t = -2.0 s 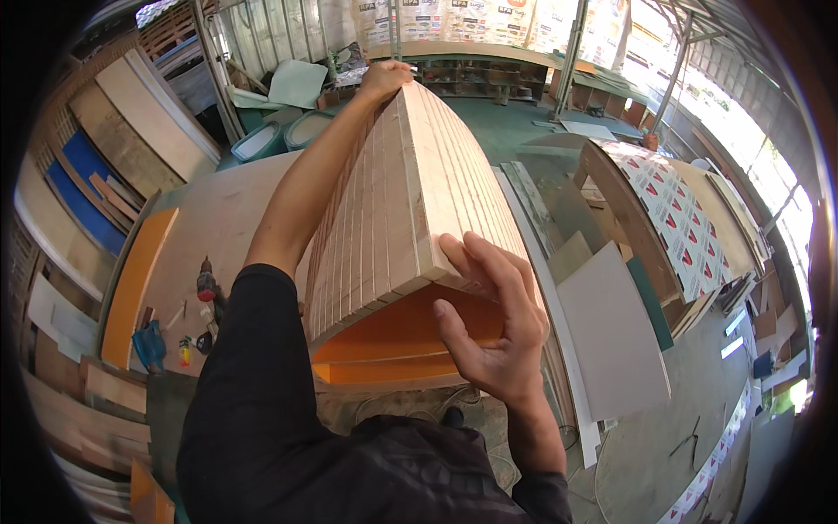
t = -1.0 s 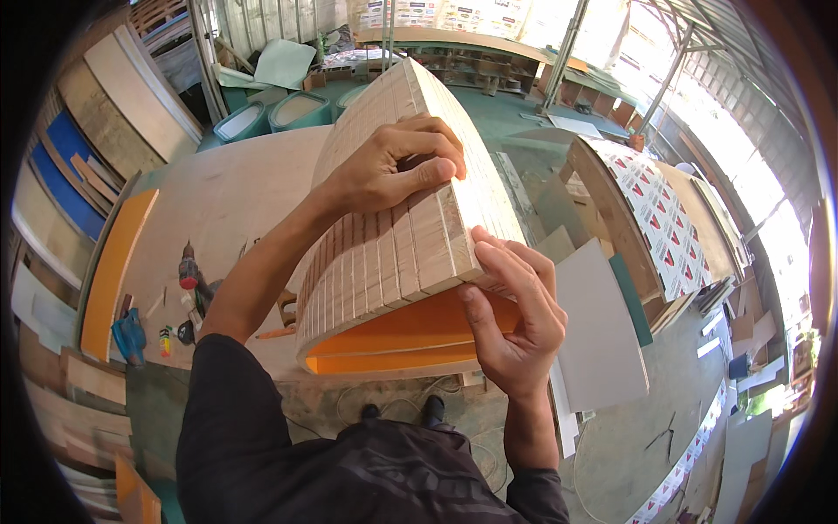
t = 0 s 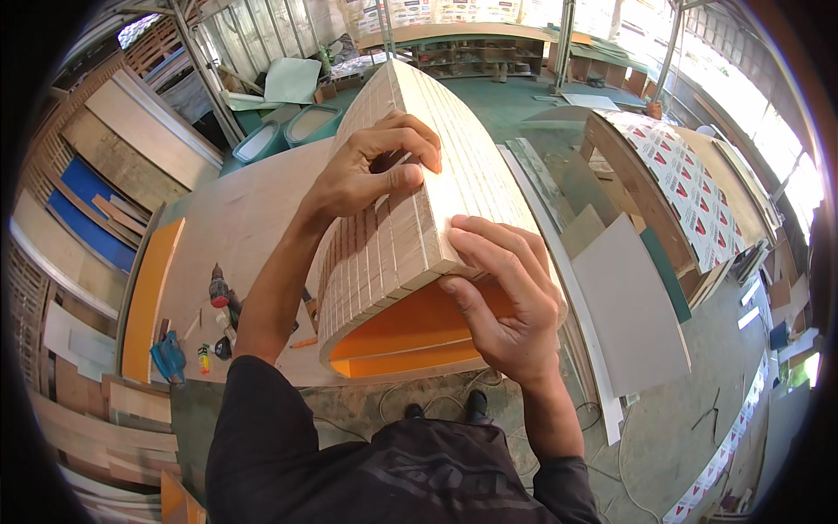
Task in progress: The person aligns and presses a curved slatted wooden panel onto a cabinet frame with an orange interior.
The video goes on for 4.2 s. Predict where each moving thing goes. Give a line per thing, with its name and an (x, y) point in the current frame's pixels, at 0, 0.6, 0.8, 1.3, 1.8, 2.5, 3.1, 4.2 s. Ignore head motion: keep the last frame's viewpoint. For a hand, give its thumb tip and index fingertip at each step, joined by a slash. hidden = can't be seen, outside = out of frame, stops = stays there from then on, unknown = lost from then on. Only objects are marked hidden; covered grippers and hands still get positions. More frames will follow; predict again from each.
curved slatted wooden panel: (403, 223) (399, 225) (396, 226) (399, 223) (410, 194) (405, 180) (399, 168) (421, 204)
left hand: (426, 178)/(430, 175) (427, 163)/(429, 172) (430, 163)/(431, 173) (424, 153)/(430, 163) (439, 268)/(441, 204) (428, 279)/(446, 223) (424, 275)/(444, 221) (379, 70)/(376, 66)
right hand: (453, 282)/(458, 237) (457, 279)/(457, 235) (457, 273)/(455, 234) (457, 275)/(456, 234) (462, 273)/(461, 231) (465, 268)/(456, 234) (466, 264)/(458, 233) (640, 347)/(629, 335)

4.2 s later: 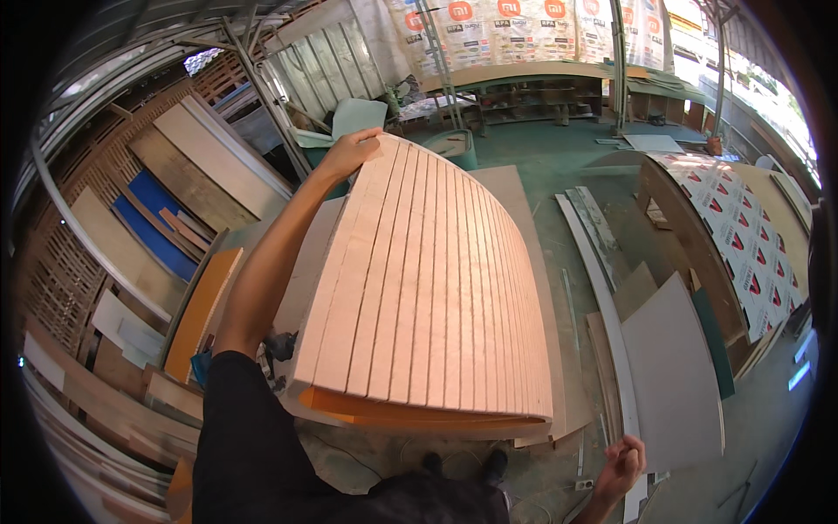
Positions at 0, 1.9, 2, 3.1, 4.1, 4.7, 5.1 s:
curved slatted wooden panel: (426, 275) (414, 292) (412, 292) (431, 286) stops
left hand: (380, 140)/(384, 133) (396, 134)/(386, 131) (395, 134)/(385, 131) (405, 130)/(393, 125) (405, 131)/(396, 124) (401, 133)/(393, 127) (399, 135)/(393, 131)
right hand: (634, 455)/(627, 439) (529, 472)/(528, 473) (526, 474)/(526, 475) (511, 496)/(514, 497) stops

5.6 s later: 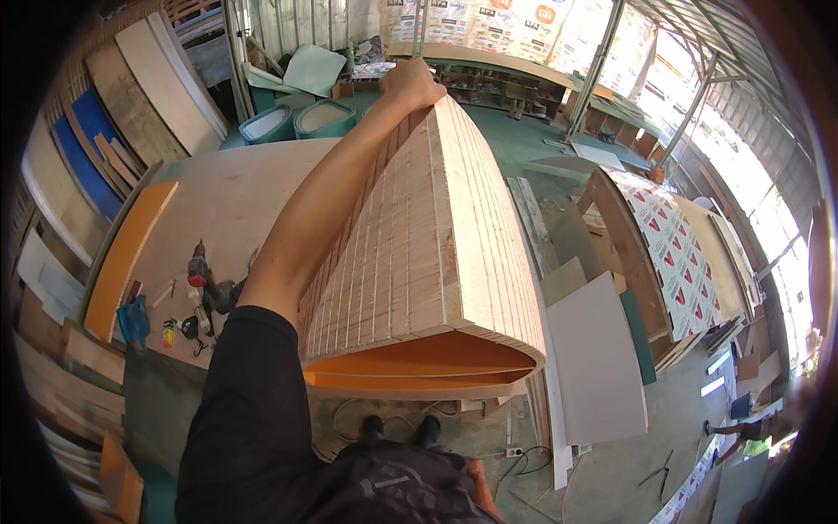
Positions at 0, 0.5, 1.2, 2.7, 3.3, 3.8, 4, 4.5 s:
left hand: (438, 92)/(421, 83) (434, 90)/(419, 88) (424, 86)/(419, 81) (419, 89)/(410, 91) (419, 90)/(400, 85) (430, 87)/(419, 97) (448, 135)/(442, 113) (453, 148)/(453, 123)
right hand: (460, 458)/(461, 458) (458, 460)/(459, 461) (450, 459)/(451, 462) (461, 439)/(460, 438) (454, 453)/(455, 457) (461, 454)/(460, 453) (471, 451)/(469, 453) (461, 439)/(460, 440)

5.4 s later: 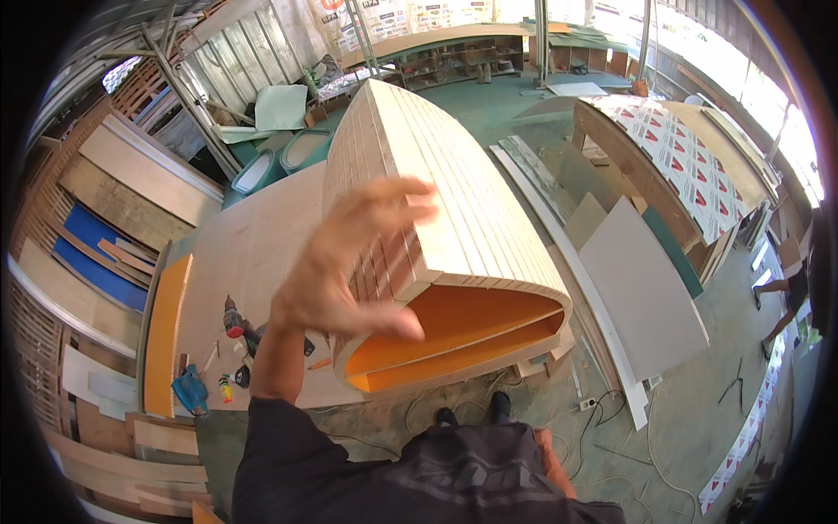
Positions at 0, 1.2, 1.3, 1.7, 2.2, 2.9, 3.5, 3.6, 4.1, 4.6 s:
curved slatted wooden panel: (426, 203) (426, 203) (426, 203) (418, 221) (415, 225) (412, 218) (403, 221) (402, 225) (401, 226) (418, 217)
left hand: (416, 281)/(421, 207) (393, 219)/(387, 139) (355, 110)/(350, 90) (376, 96)/(360, 91) (371, 100)/(351, 95) (377, 96)/(355, 89) (393, 79)/(377, 75) (412, 96)/(414, 96) (422, 134)/(432, 152) (422, 129)/(430, 148)

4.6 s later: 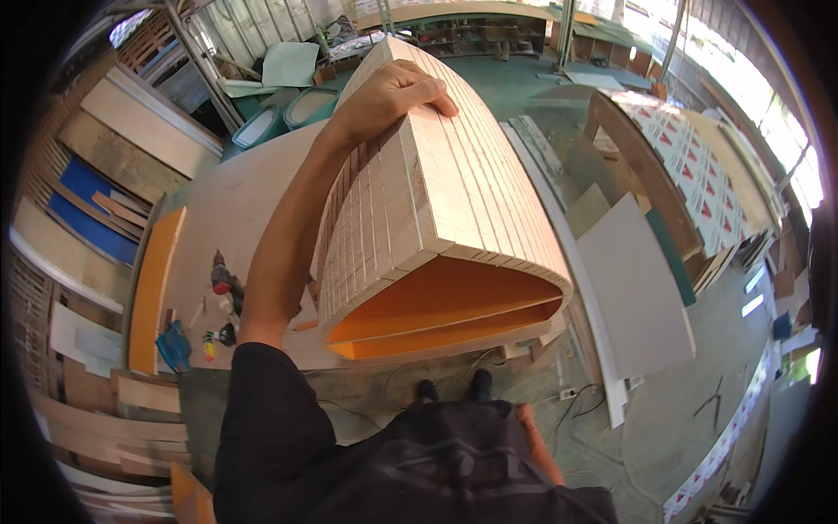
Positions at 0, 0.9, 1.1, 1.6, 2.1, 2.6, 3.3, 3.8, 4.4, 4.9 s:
curved slatted wooden panel: (419, 183) (422, 171) (415, 165) (414, 168) (401, 186) (400, 191) (387, 205) (375, 217) (345, 220) (380, 207)
left hand: (433, 91)/(440, 112) (419, 78)/(431, 103) (422, 79)/(435, 103) (419, 77)/(433, 103) (421, 82)/(435, 108) (420, 82)/(432, 112) (431, 81)/(442, 103) (420, 101)/(446, 100) (397, 104)/(384, 72) (400, 75)/(389, 60)
right hand: (513, 405)/(513, 405) (468, 403)/(484, 395) (470, 403)/(487, 397) (463, 403)/(479, 398) (472, 407)/(483, 405) (476, 411)/(486, 411) (478, 422)/(480, 424) (475, 423)/(478, 426) (484, 424)/(487, 426) (481, 426)/(483, 427)

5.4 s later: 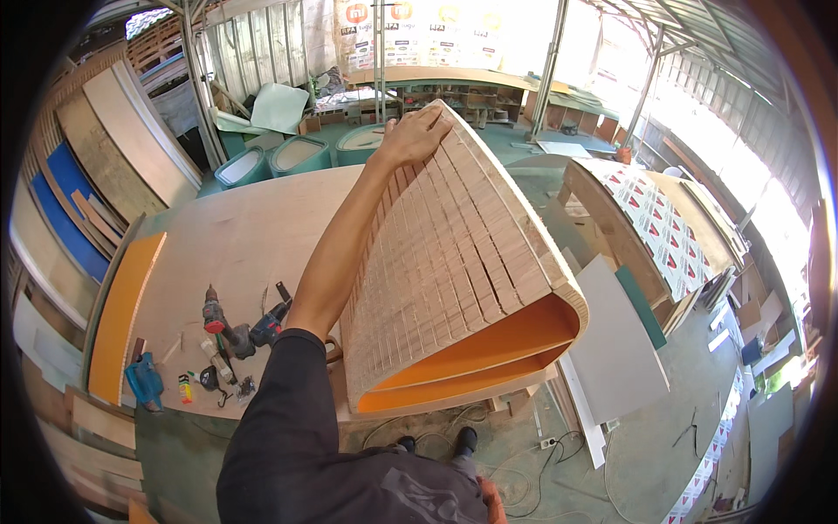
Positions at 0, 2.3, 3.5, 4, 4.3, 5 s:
curved slatted wooden panel: (439, 255) (410, 287) (449, 258) (464, 257) (460, 255) (439, 245)
narrow wooden strip: (504, 190) (450, 173) (508, 194) (512, 199) (507, 198) (496, 175)
left hand: (444, 119)/(436, 105) (436, 67)/(453, 75) (463, 112)/(445, 116) (457, 105)/(443, 119) (455, 106)/(442, 113) (430, 100)/(436, 101)
right hand: (476, 476)/(477, 478) (463, 372)/(491, 313) (555, 273)/(563, 245) (597, 264)/(563, 249) (588, 294)/(571, 265) (543, 268)/(556, 241)

